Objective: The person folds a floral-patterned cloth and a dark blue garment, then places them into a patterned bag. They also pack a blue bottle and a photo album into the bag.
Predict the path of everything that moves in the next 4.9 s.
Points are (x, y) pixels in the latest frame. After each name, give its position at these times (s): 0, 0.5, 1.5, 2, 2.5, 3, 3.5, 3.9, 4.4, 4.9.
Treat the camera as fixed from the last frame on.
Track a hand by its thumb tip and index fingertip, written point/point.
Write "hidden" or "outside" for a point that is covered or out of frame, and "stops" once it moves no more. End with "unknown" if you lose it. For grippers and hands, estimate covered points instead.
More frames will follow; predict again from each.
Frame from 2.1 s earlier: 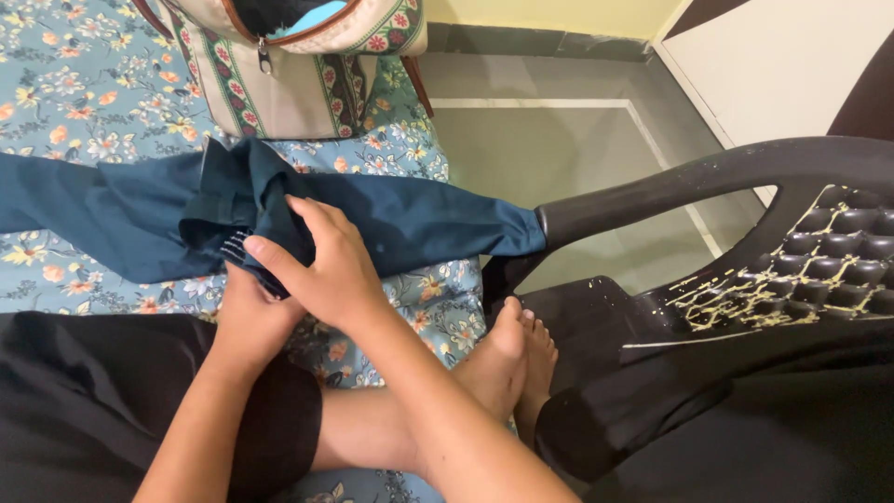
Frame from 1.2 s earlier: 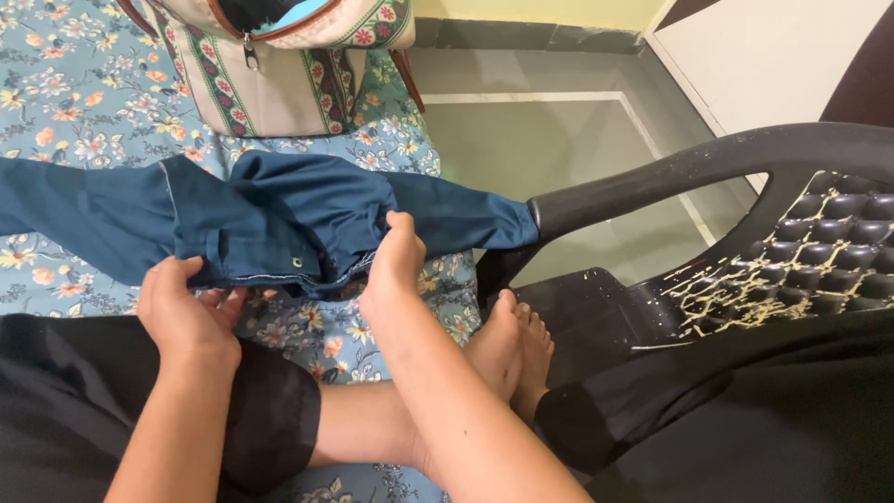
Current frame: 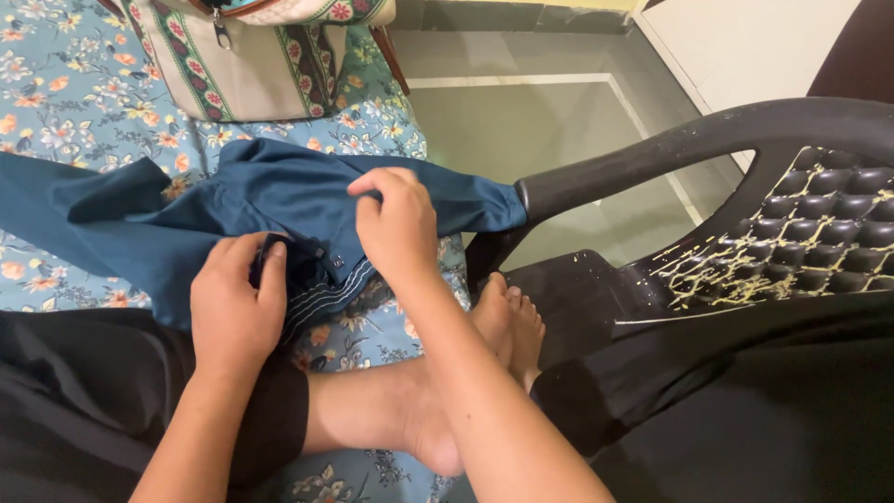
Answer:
left hand: (283, 246)/(274, 238) (348, 305)/(316, 277) (331, 281)/(312, 267) (324, 277)/(310, 270) (316, 285)/(313, 262) (282, 262)/(277, 243) (271, 257)/(287, 244) (278, 249)/(278, 242) (299, 265)/(292, 248) (305, 275)/(294, 247)
right hand: (367, 198)/(362, 183) (342, 250)/(390, 202) (346, 228)/(381, 189) (341, 253)/(379, 190) (354, 250)/(378, 207) (348, 255)/(380, 192) (328, 271)/(357, 210) (338, 271)/(351, 201) (319, 282)/(339, 215) (321, 267)/(342, 206)

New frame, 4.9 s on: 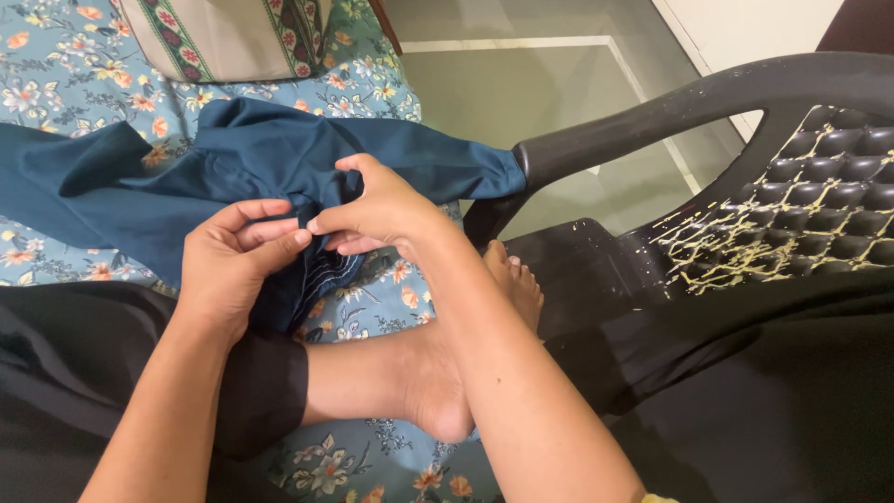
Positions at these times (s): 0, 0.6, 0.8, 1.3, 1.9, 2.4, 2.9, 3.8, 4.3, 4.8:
left hand: (299, 238)/(287, 209) (275, 225)/(251, 205) (263, 221)/(227, 206) (292, 223)/(256, 213) (309, 225)/(282, 221) (312, 233)/(289, 227) (287, 221)/(248, 207) (288, 219)/(271, 205) (295, 224)/(267, 205) (280, 215)/(234, 207)
right hand: (316, 230)/(336, 168) (314, 231)/(331, 170) (320, 227)/(337, 164) (328, 230)/(327, 177) (329, 232)/(337, 178) (336, 227)/(343, 186) (324, 228)/(339, 177) (344, 218)/(344, 167) (333, 215)/(339, 172) (300, 220)/(321, 161)

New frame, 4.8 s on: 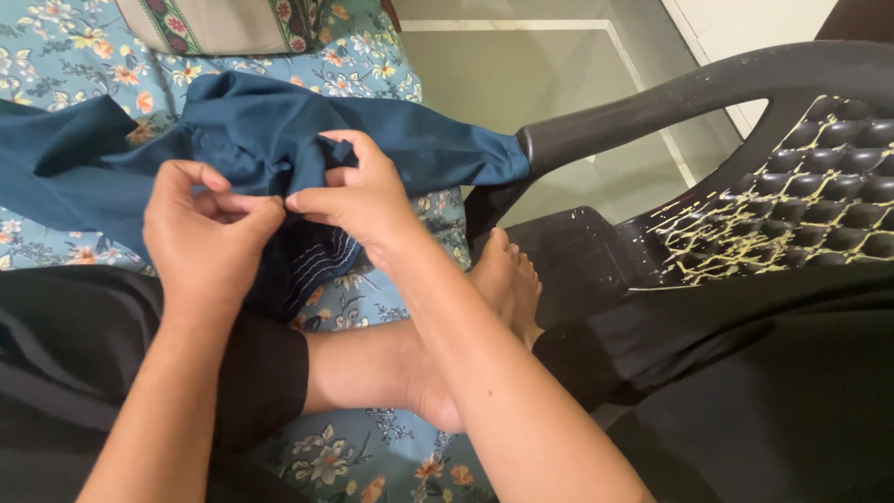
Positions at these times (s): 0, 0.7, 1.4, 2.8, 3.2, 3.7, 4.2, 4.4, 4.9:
left hand: (274, 196)/(225, 186) (245, 190)/(207, 173) (258, 190)/(206, 167) (238, 189)/(219, 175) (245, 192)/(221, 180) (257, 197)/(229, 185) (282, 199)/(282, 180) (295, 202)/(277, 166) (293, 196)/(285, 179)
right hand: (296, 202)/(319, 141) (284, 212)/(302, 151) (268, 188)/(294, 126) (283, 190)/(309, 146) (288, 176)/(308, 145) (282, 188)/(299, 143) (310, 185)/(325, 145) (321, 185)/(329, 145) (321, 183)/(323, 138)

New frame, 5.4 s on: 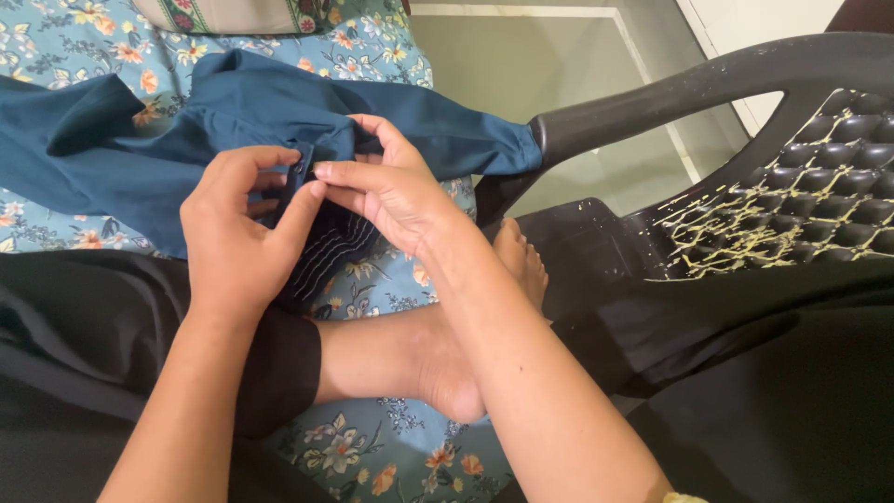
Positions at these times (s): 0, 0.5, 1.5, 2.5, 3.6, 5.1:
dark blue trousers: (226, 126) (224, 130) (224, 131) (222, 129) (231, 132) (230, 150)
left hand: (312, 183)/(289, 157) (296, 183)/(302, 164) (306, 193)/(295, 186) (304, 188)/(306, 190) (300, 181)/(287, 182) (351, 229)/(350, 241)
right hand: (328, 169)/(339, 122) (368, 135)/(378, 98) (337, 156)/(337, 99) (337, 143)/(352, 85) (332, 165)/(324, 111) (379, 172)/(373, 160)

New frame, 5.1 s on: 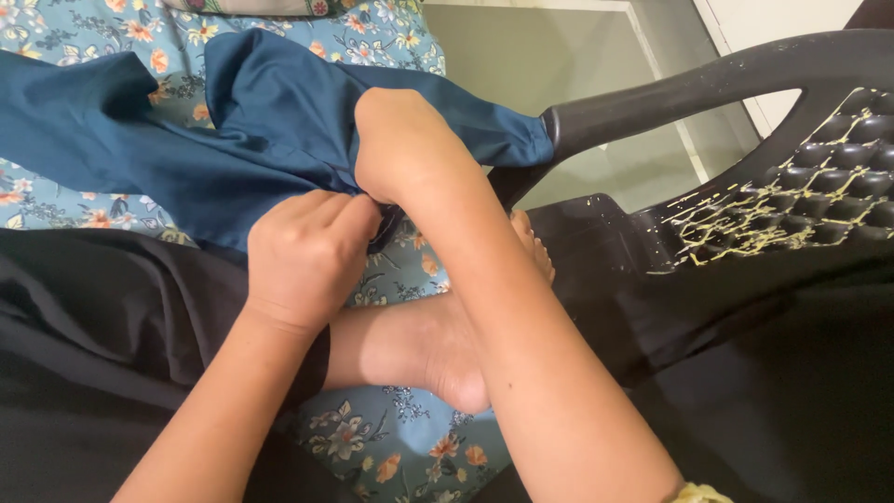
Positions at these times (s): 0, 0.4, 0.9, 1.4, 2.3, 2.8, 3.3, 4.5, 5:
dark blue trousers: (237, 133) (245, 139) (274, 129) (264, 137) (342, 110) outside outside outside outside
left hand: (361, 217)/(359, 229) (390, 257)/(399, 243) (168, 151)/(123, 151) (292, 250)/(283, 186) (219, 40)/outside unknown
right hand: (388, 160)/(382, 147) (334, 175)/(328, 167) (453, 65)/(442, 36) (407, 144)/(413, 88) outside outside unknown

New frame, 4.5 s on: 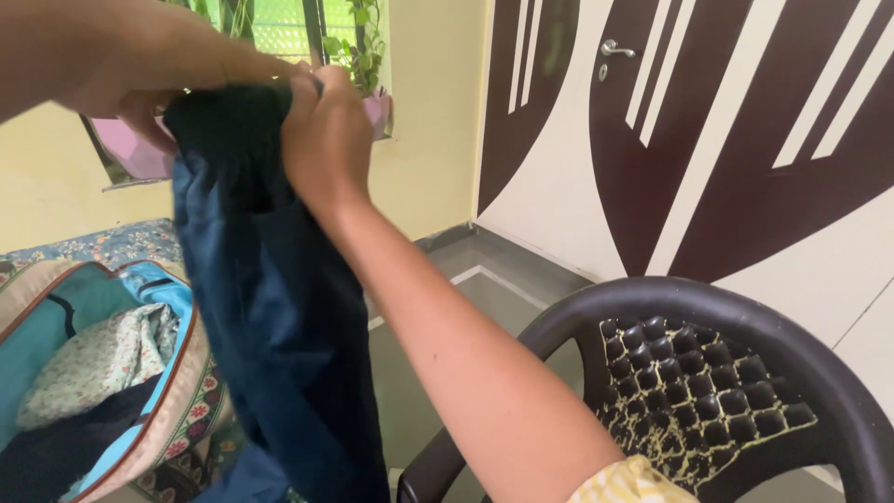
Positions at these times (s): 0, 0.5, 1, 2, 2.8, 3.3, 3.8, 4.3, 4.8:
dark blue trousers: (286, 314) (378, 279) (126, 344) outside outside outside outside outside outside
left hand: (286, 79)/(233, 80) (339, 145)/(307, 117) (104, 398)/(69, 359) outside outside outside outside outside outside
right hand: (299, 71)/(308, 84) (441, 36)/(488, 13) (68, 237)/(140, 163) outside outside (247, 492)/(266, 432) outside outside outside

